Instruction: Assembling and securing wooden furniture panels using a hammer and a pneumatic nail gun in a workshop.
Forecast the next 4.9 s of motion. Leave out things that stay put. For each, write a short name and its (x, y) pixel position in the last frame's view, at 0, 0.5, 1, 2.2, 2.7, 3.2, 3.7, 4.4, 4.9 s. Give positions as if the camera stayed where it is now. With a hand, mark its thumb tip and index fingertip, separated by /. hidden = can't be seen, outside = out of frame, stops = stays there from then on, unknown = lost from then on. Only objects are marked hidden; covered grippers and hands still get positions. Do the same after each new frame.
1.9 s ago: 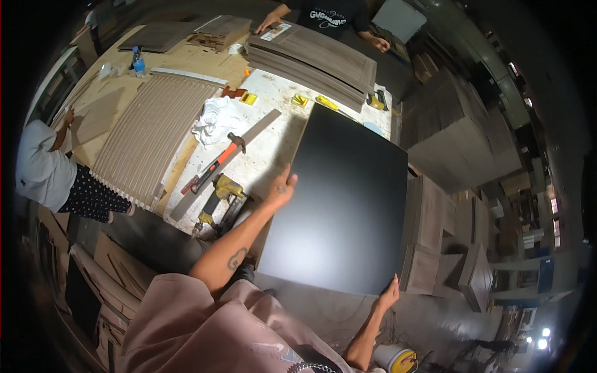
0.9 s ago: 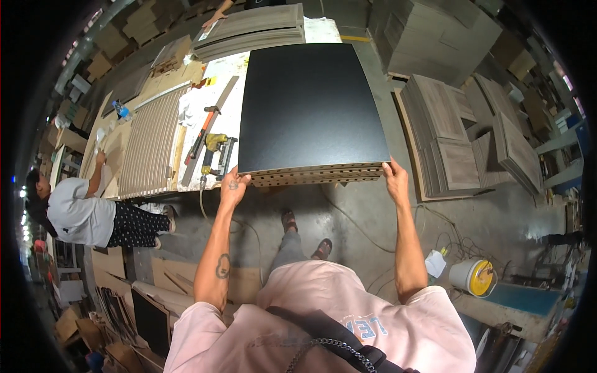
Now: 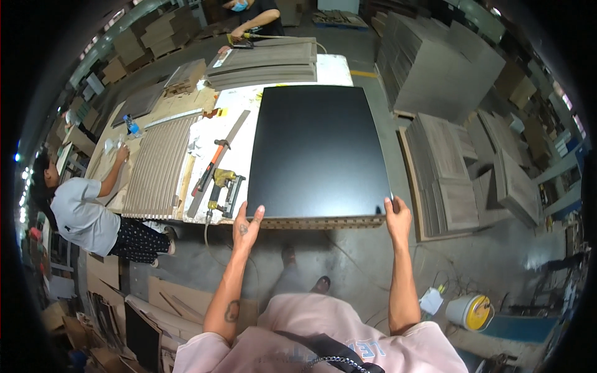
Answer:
black rectangular panel: (317, 151) (312, 148) (303, 155) (310, 153) (317, 164) (328, 187) (318, 190) (313, 171) (312, 152)
left hand: (262, 209)/(245, 203) (322, 233)/(326, 230) (332, 242)/(327, 233) (257, 208)/(263, 219) (258, 120)/(248, 136) (327, 117)/(313, 123) (324, 117)/(319, 122) (273, 127)/(265, 128) (274, 118)/(270, 119)
right hand: (387, 200)/(396, 198) (342, 124)/(348, 119) (302, 92)/(307, 91) (350, 75)/(368, 77) (430, 183)/(442, 200) (398, 282)/(388, 298) (367, 295)/(357, 300) (344, 265)/(347, 263) (334, 230)/(358, 233)

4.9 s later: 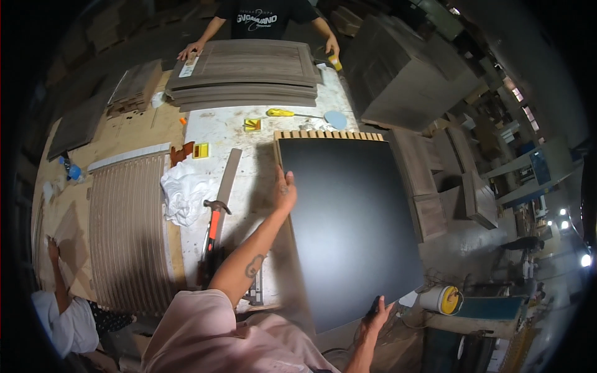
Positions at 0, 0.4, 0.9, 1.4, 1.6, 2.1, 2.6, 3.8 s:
black rectangular panel: (353, 226) (350, 213) (346, 219) (348, 222) stops
left hand: (291, 172)/(277, 167) (287, 162)/(275, 156) (284, 156)/(273, 153) (297, 289)/(276, 283) (299, 290)/(277, 289) (297, 301)/(290, 303) (296, 311)/(292, 307) (304, 313)/(293, 310)
right hand: (381, 298)/(393, 291) (382, 287)/(394, 279) (379, 290)/(388, 288) (410, 261)/(410, 252) (409, 262)/(409, 252) (409, 265)/(408, 255) (412, 267)/(410, 259) (410, 269)/(410, 264)

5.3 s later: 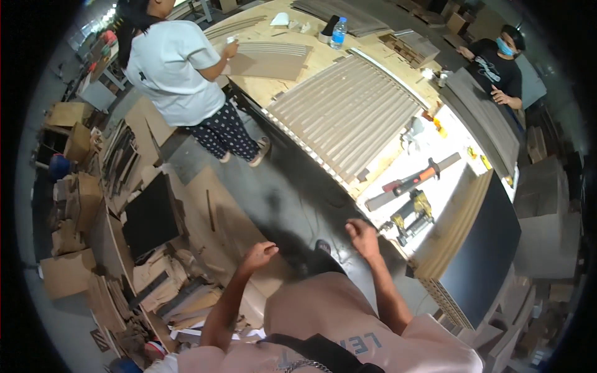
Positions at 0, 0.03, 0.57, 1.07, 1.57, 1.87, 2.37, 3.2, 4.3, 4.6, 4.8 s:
black rectangular panel: (151, 216) (151, 216) (151, 216) (151, 216) (151, 216) (151, 216) (151, 221) (136, 219) outside (446, 56) (403, 92)
left hand: (280, 253)/(278, 250) (275, 247)/(274, 245) (263, 149)/(260, 149) (266, 126)/(266, 125) (207, 190)/(211, 192) (187, 254)/(194, 256) (187, 243)/(195, 249) (167, 261)/(178, 264) (254, 30)/(278, 28) outside/(381, 4) (354, 46)/(361, 46)
right hand: (349, 232)/(352, 228) (349, 219)/(351, 214) (348, 199)/(368, 186) (353, 199)/(363, 193) (230, 131)/(240, 130) (174, 167)/(180, 165) (168, 185)/(165, 177) (123, 183)/(134, 180) (552, 150)/(551, 145) (525, 167)/(530, 159) (497, 152)/(497, 146)

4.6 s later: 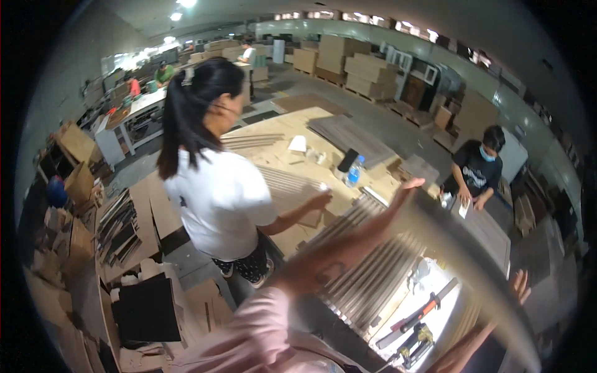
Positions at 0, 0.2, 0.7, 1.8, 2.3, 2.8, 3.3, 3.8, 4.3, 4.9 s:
black rectangular panel: (471, 270) (427, 274) (399, 253) (369, 246) (361, 248) (361, 244) (362, 246) (365, 249) (363, 252) (363, 256)
left hand: (411, 187)/(420, 186) (383, 215)/(387, 210) (356, 217)/(352, 214) (324, 232)/(315, 240) (318, 232)/(309, 240) (322, 235)/(313, 243) (321, 238)/(315, 243) (328, 247)/(320, 236) (325, 242)/(318, 231) (302, 251)/(297, 239)
right hand: (516, 283)/(521, 272) (493, 279)/(493, 271) (456, 292)/(448, 298) (401, 306)/(395, 319) (393, 307)/(391, 321) (397, 307)/(393, 322) (396, 308)/(397, 321) (381, 305)/(388, 309) (374, 297)/(384, 307) (370, 309)/(380, 315)

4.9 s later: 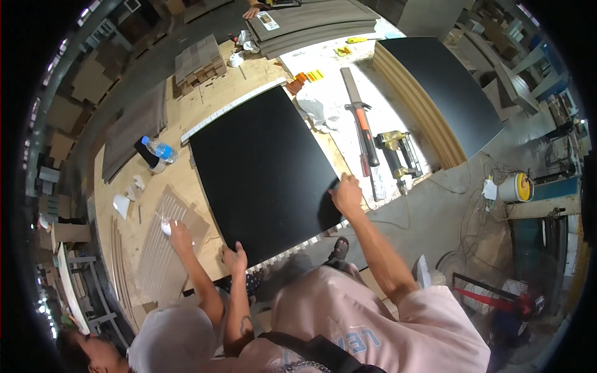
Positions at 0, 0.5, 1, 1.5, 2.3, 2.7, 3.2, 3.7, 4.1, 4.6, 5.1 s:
left hand: (237, 244)/(222, 244) (234, 262)/(234, 265) (240, 262)/(238, 264) (249, 243)/(227, 242) (227, 198)/(211, 198) (206, 145)/(192, 149) (203, 148)/(192, 151) (207, 156)/(192, 165) (208, 159)/(192, 166) (233, 226)/(216, 231) (243, 252)/(232, 260)
right hand: (331, 193)/(344, 184) (350, 211)/(353, 211) (351, 208)/(356, 208) (339, 201)/(348, 180) (311, 152)/(312, 136) (289, 99)/(293, 93) (290, 99)/(293, 94) (289, 96)/(292, 91) (290, 101)/(294, 94) (331, 187)/(338, 173) (346, 209)/(351, 208)

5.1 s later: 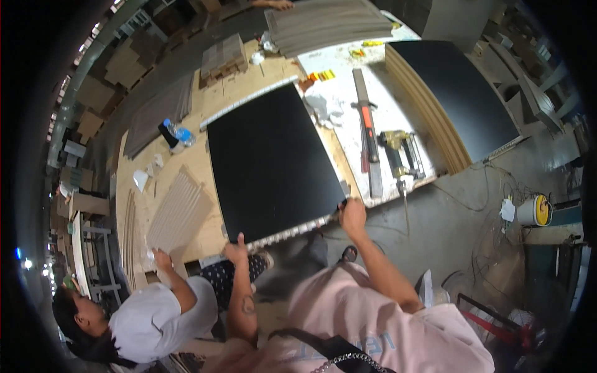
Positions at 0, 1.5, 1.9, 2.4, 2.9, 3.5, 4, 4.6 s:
black rectangular panel: (271, 160) (263, 200) (263, 200) (274, 167) (267, 163) (273, 159) stops
yellow pneumatic nail gun: (400, 152) (400, 152) (400, 152) (400, 152) (400, 152) (400, 152) (416, 149) (448, 195)
left hand: (242, 235)/(232, 242) outside/(359, 370) (313, 357)/(307, 350) (240, 240)/(233, 243) (242, 214)/(225, 214) (232, 196)/(216, 198) (335, 184)/(332, 172) (382, 223)/(387, 189)
right hand: (343, 205)/(348, 205) (522, 345)/(532, 327) (374, 237)/(363, 228) (345, 207)/(350, 207) (343, 188)/(351, 181) (343, 169)/(351, 162) (408, 149)/(416, 145) (455, 197)/(448, 186)

